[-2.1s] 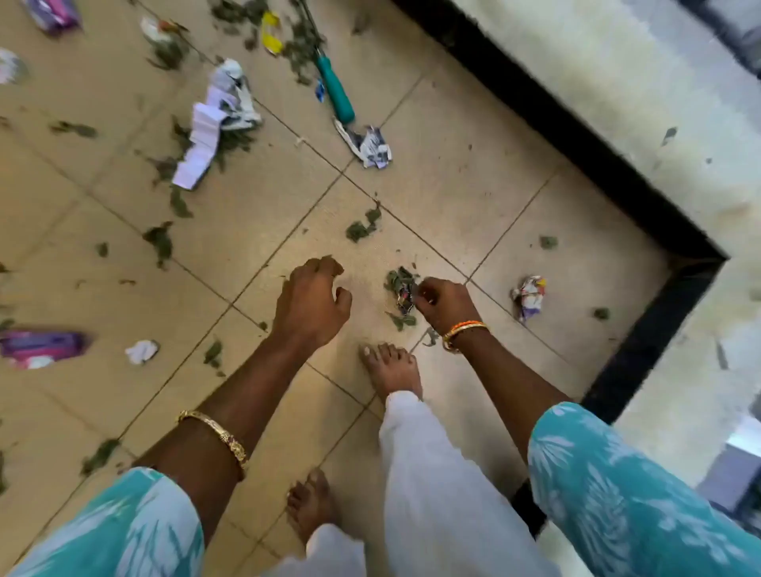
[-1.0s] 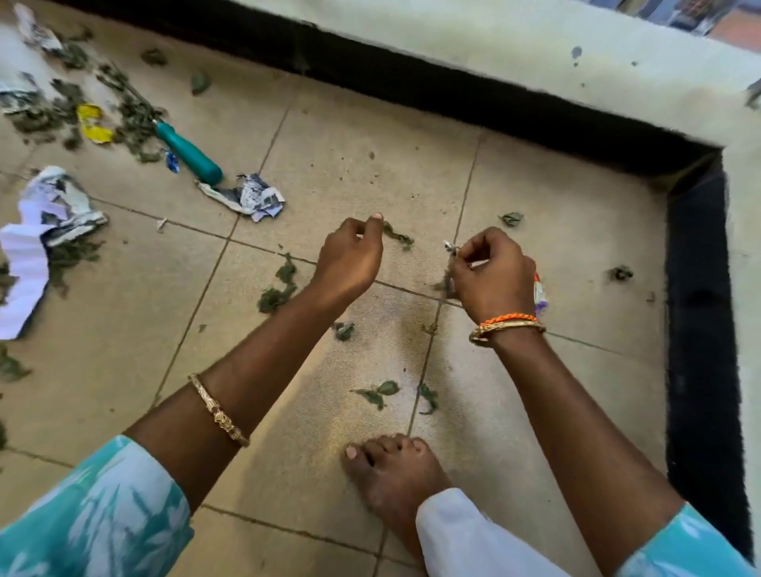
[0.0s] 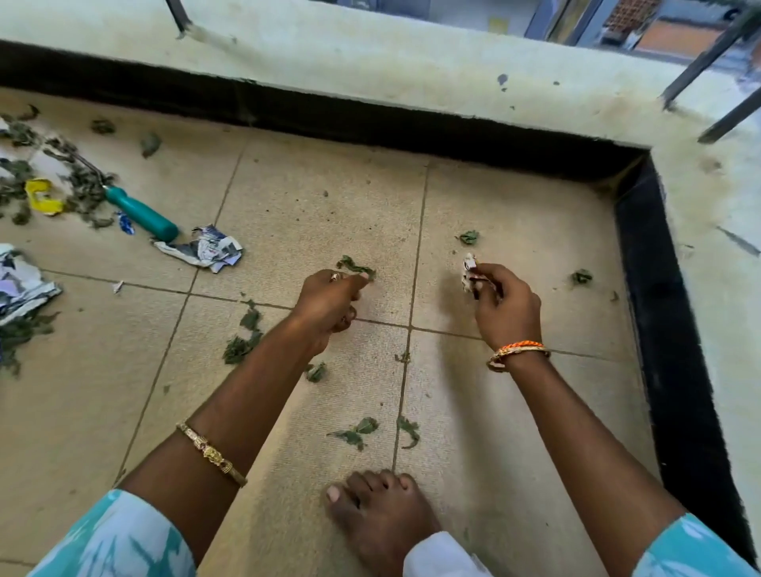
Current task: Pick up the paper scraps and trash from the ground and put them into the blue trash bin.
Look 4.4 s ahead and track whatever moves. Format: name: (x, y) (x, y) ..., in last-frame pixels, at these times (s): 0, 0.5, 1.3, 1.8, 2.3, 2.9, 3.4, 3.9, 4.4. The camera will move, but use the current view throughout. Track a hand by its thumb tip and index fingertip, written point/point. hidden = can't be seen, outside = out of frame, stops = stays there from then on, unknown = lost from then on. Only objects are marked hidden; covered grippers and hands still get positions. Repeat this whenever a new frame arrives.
dark printed wrapper: hidden hidden (36, 427) (36, 474) (7, 498) hidden hidden hidden hidden
red and white crumpled wrapper: (471, 275) (242, 295) hidden hidden hidden hidden hidden hidden hidden
crumpled newspaper scrap: (207, 249) (207, 249) (110, 258) (39, 427) (2, 465) (37, 421) (28, 389) (31, 353) outside
small blue wrapper: (125, 224) (125, 224) (125, 224) (125, 224) (125, 224) (125, 224) (96, 264) (60, 314) hidden
crumpled printed paper: (21, 285) (21, 285) (21, 285) (21, 285) (21, 285) (21, 285) (21, 285) (21, 285) outside
left hand: (359, 277)/(352, 282) (245, 263)/(248, 278) (10, 373)/(12, 361) outside/(26, 418) outside/(2, 447) outside/(8, 385) outside outside/(2, 312) outside
right hand: (480, 281)/(467, 265) (260, 265)/(260, 255) (124, 271)/(119, 262) (24, 365)/(19, 378) (114, 288)/(114, 291) (19, 374)/(20, 343) (135, 239)/(122, 228) (1, 320)/(4, 280) outside

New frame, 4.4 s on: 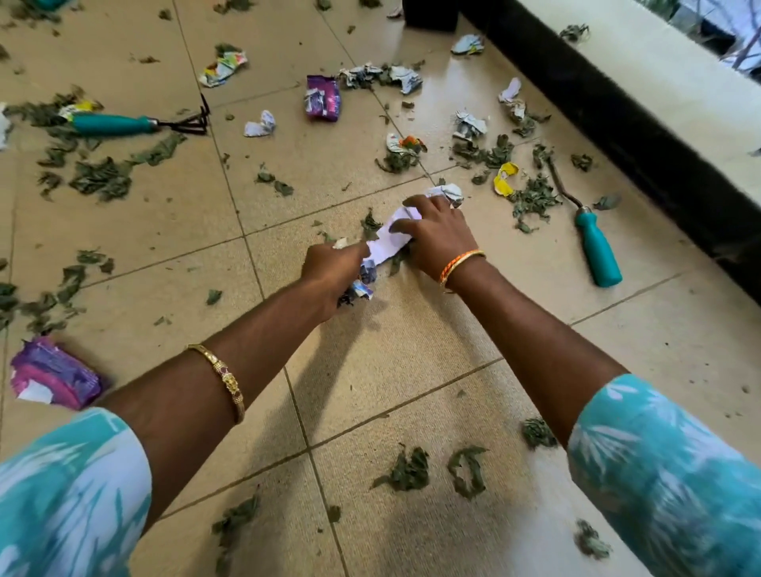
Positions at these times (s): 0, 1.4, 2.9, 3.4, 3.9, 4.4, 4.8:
long white paper strip: (392, 236) (395, 260) (375, 298) (389, 256) (375, 246) (361, 258) (286, 390)
crumpled printed paper: (445, 194) (437, 194) (428, 223) hidden hidden hidden hidden
yellow wrapper: (505, 178) (505, 178) (505, 178) (505, 178) (504, 172) (448, 200) (308, 350)
left hand: (368, 250)/(364, 258) (400, 248)/(385, 257) (423, 273)/(417, 287) (405, 216)/(402, 234) (368, 221)/(372, 226) (394, 223)/(396, 224) (282, 344)/(283, 360)
right hand: (412, 240)/(401, 225) (417, 216)/(405, 210) (433, 219)/(444, 218) (404, 236)/(402, 234) (494, 200)/(491, 190) (459, 210)/(459, 201) (295, 346)/(289, 339)

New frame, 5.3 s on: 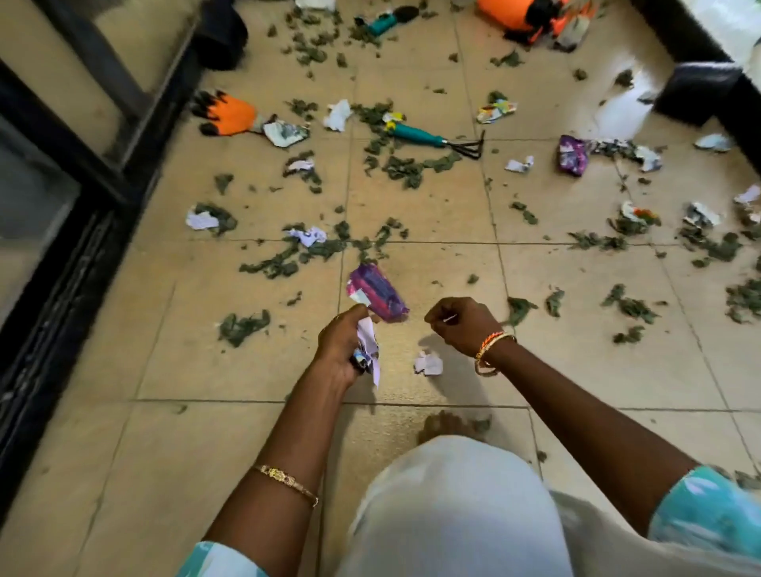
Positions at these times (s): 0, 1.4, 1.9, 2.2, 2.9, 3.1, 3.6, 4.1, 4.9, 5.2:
long white paper strip: (367, 346) (361, 340) (343, 343) (331, 334) (257, 316) (253, 307) (225, 230) (220, 234) (174, 262) (178, 259)
purple plastic packet: (378, 292) (369, 319) (348, 325) (345, 313) (267, 296) (266, 287) (244, 216) (229, 216) (178, 250) (185, 248)
small white crumpled paper: (428, 363) (428, 363) (409, 352) (338, 289) hidden hidden hidden hidden hidden hidden
white paper scrap with black print: (308, 236) (308, 236) (308, 236) (308, 236) (305, 234) (322, 203) (280, 163) (209, 199) hidden hidden
white crumpled paper: (202, 219) (202, 219) (202, 219) (202, 219) (202, 219) (202, 219) (202, 219) (202, 219) (183, 206) (201, 174)
left hand: (365, 307)/(367, 319) (368, 306)/(370, 304) (341, 309)/(344, 306) (342, 303)/(350, 294) (254, 281)/(260, 290) (256, 272)/(263, 274) (235, 189)/(247, 198) (210, 200)/(225, 203) (165, 242)/(177, 242) (176, 245)/(173, 241)
right hand: (437, 325)/(428, 322) (427, 349)/(419, 349) (407, 350)/(405, 343) (350, 296)/(351, 289) (307, 225)/(307, 222) (321, 206)/(323, 194) (283, 159)/(277, 149) (224, 193)/(221, 185) (186, 202)/(190, 203) (200, 171)/(198, 171)

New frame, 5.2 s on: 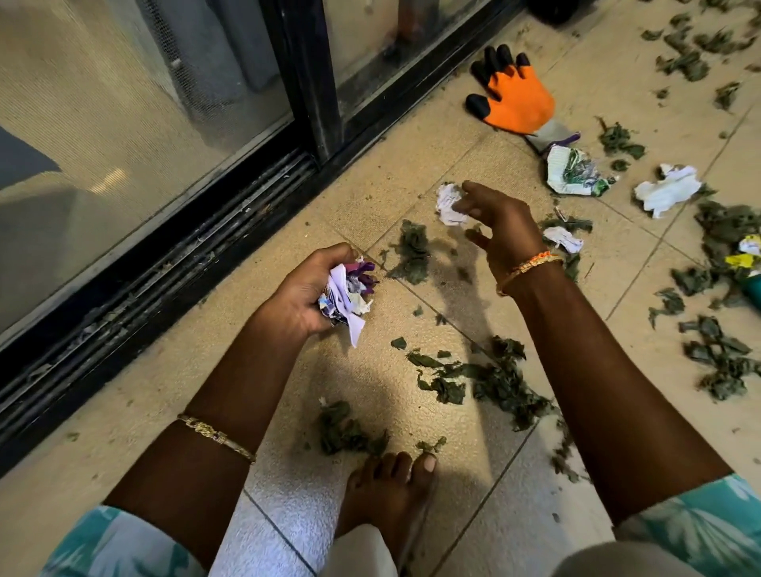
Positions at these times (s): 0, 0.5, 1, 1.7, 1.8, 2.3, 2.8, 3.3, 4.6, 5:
long white paper strip: (345, 299) (405, 298) (448, 293) (470, 284) (465, 282) (463, 283) (487, 275) (486, 263) (564, 262) hidden
purple plastic packet: (361, 276) (428, 278) (473, 277) (495, 271) (491, 269) (491, 269) (516, 262) (514, 249) (611, 216) hidden
small white paper scrap: (564, 239) (564, 239) (586, 235) (616, 225) (621, 223) (644, 215) hidden hidden hidden hidden
white tissue paper: (667, 189) (667, 189) (667, 189) (667, 189) (667, 189) (667, 189) (667, 189) (688, 200) outside hidden
left hand: (355, 266)/(356, 282) (424, 260)/(438, 272) (471, 266)/(480, 270) (496, 258)/(502, 262) (489, 255)/(497, 263) (488, 255)/(495, 263) (522, 246)/(520, 253) (518, 237)/(527, 243) (637, 147)/(609, 211) unknown
right hand: (456, 206)/(453, 208) (604, 240)/(593, 240) (587, 230)/(589, 224) (583, 214)/(589, 214) (560, 216)/(570, 217) (640, 194)/(642, 194) (687, 207)/(686, 201) (695, 189)/(677, 204) outside unknown

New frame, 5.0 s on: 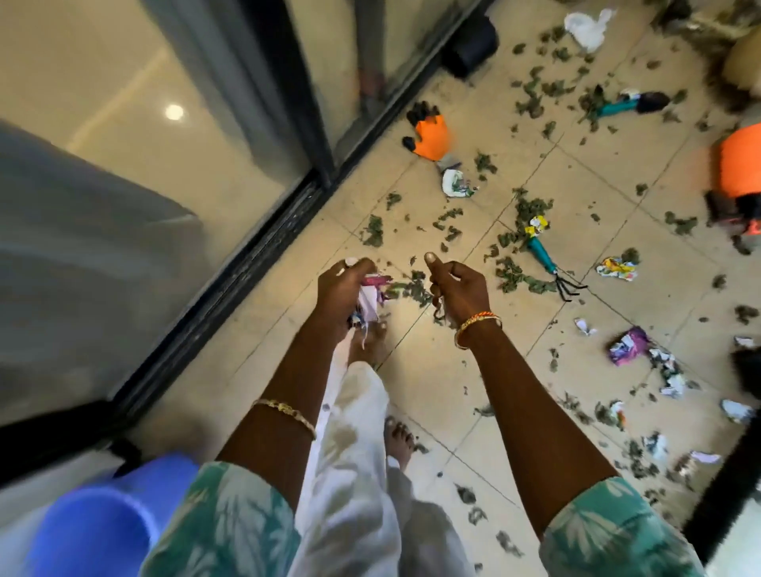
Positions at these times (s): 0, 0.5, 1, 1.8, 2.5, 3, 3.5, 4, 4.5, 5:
long white paper strip: (369, 305) (231, 491) outside outside hidden hidden hidden hidden hidden hidden
purple plastic packet: (377, 283) (216, 470) outside hidden hidden hidden hidden hidden hidden hidden
white tissue paper: (438, 307) (261, 488) outside hidden hidden hidden hidden hidden hidden hidden
twisted white paper scrap: (585, 326) (585, 326) (585, 326) (585, 326) (585, 326) (585, 326) (585, 326) (580, 322) (625, 326) (626, 303)
left hand: (376, 271)/(375, 276) (200, 469)/(214, 468) outside outside (234, 531)/(226, 504) (473, 419)/(463, 377) (585, 352)/(584, 319) (592, 307)/(598, 297) (638, 317)/(626, 325) (633, 312)/(628, 316)
right hand: (426, 255)/(434, 284) (252, 444)/(261, 442) outside (61, 563)/(78, 563) (303, 484)/(307, 482) (543, 432)/(561, 404) (655, 385)/(676, 372) (589, 336)/(580, 323) (623, 323)/(644, 324) (624, 346)/(626, 357)

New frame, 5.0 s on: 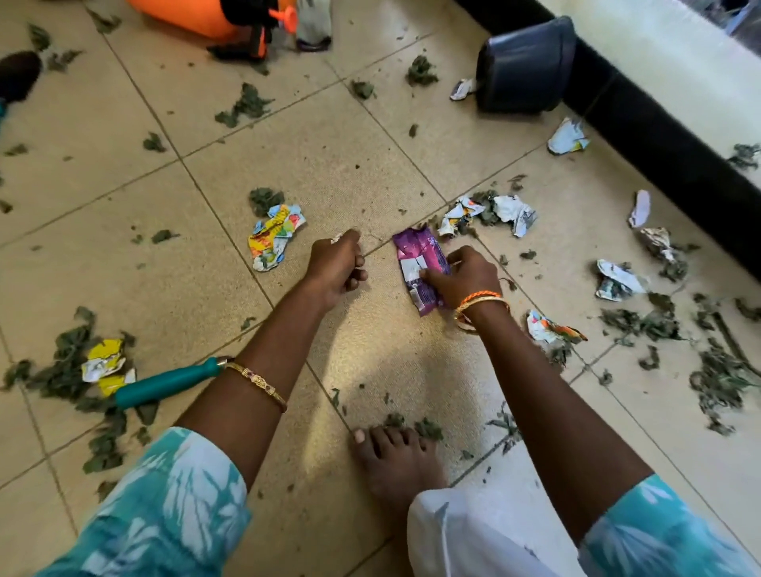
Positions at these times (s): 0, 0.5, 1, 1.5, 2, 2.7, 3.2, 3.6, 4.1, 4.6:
twisted white paper scrap: (337, 239) (407, 249) (367, 249) hidden hidden hidden hidden hidden hidden hidden
purple and pink wrapper: (421, 269) (432, 276) (390, 274) (370, 276) (412, 270) (408, 277) (430, 280) (474, 308) (481, 300) (495, 307)
colorful printed paper scrap: (460, 214) (460, 214) (458, 217) (475, 202) (470, 233) (420, 259) (441, 271) hidden hidden hidden
white printed paper scrap: (515, 213) (515, 213) (515, 213) (515, 213) (515, 213) (510, 210) (554, 251) (502, 280) hidden hidden
folded newspaper scrap: (618, 280) (618, 280) (618, 280) (618, 280) (618, 280) (618, 280) (618, 280) (618, 280) (617, 282) (652, 285)
left hand: (358, 235)/(361, 250) (428, 230)/(443, 233) (387, 254)/(403, 253) (388, 260)/(382, 254) (427, 241)/(444, 235) (444, 242)/(434, 251) (461, 264)/(471, 242) (500, 293)/(514, 290) (523, 275)/(511, 282) (538, 289)/(544, 278)
right hand: (419, 272)/(443, 270) (437, 259)/(443, 242) (470, 230)/(476, 215) (501, 195)/(495, 200) (494, 229)/(490, 233) (525, 227)/(524, 216) (577, 248)/(613, 241) (550, 280)/(565, 277) (633, 290)/(635, 283) (642, 302)/(640, 303)

